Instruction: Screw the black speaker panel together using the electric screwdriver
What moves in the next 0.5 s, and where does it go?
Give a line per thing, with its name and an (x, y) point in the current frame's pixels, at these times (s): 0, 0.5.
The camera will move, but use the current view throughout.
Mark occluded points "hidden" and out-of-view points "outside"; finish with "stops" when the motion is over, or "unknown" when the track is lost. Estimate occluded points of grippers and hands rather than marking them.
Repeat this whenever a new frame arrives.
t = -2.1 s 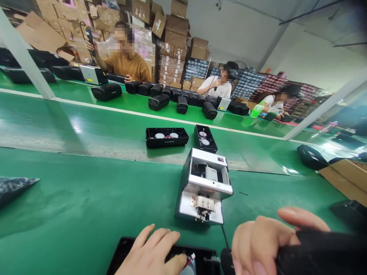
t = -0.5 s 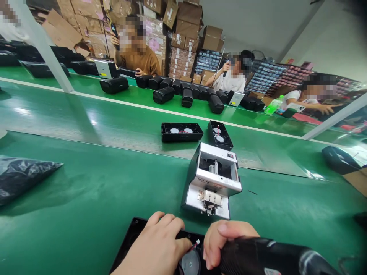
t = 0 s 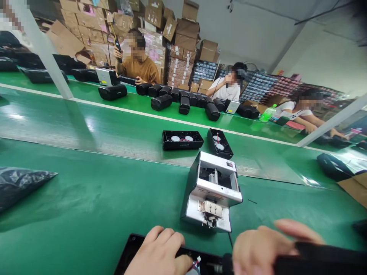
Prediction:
black electric screwdriver: (278, 232) (280, 189)

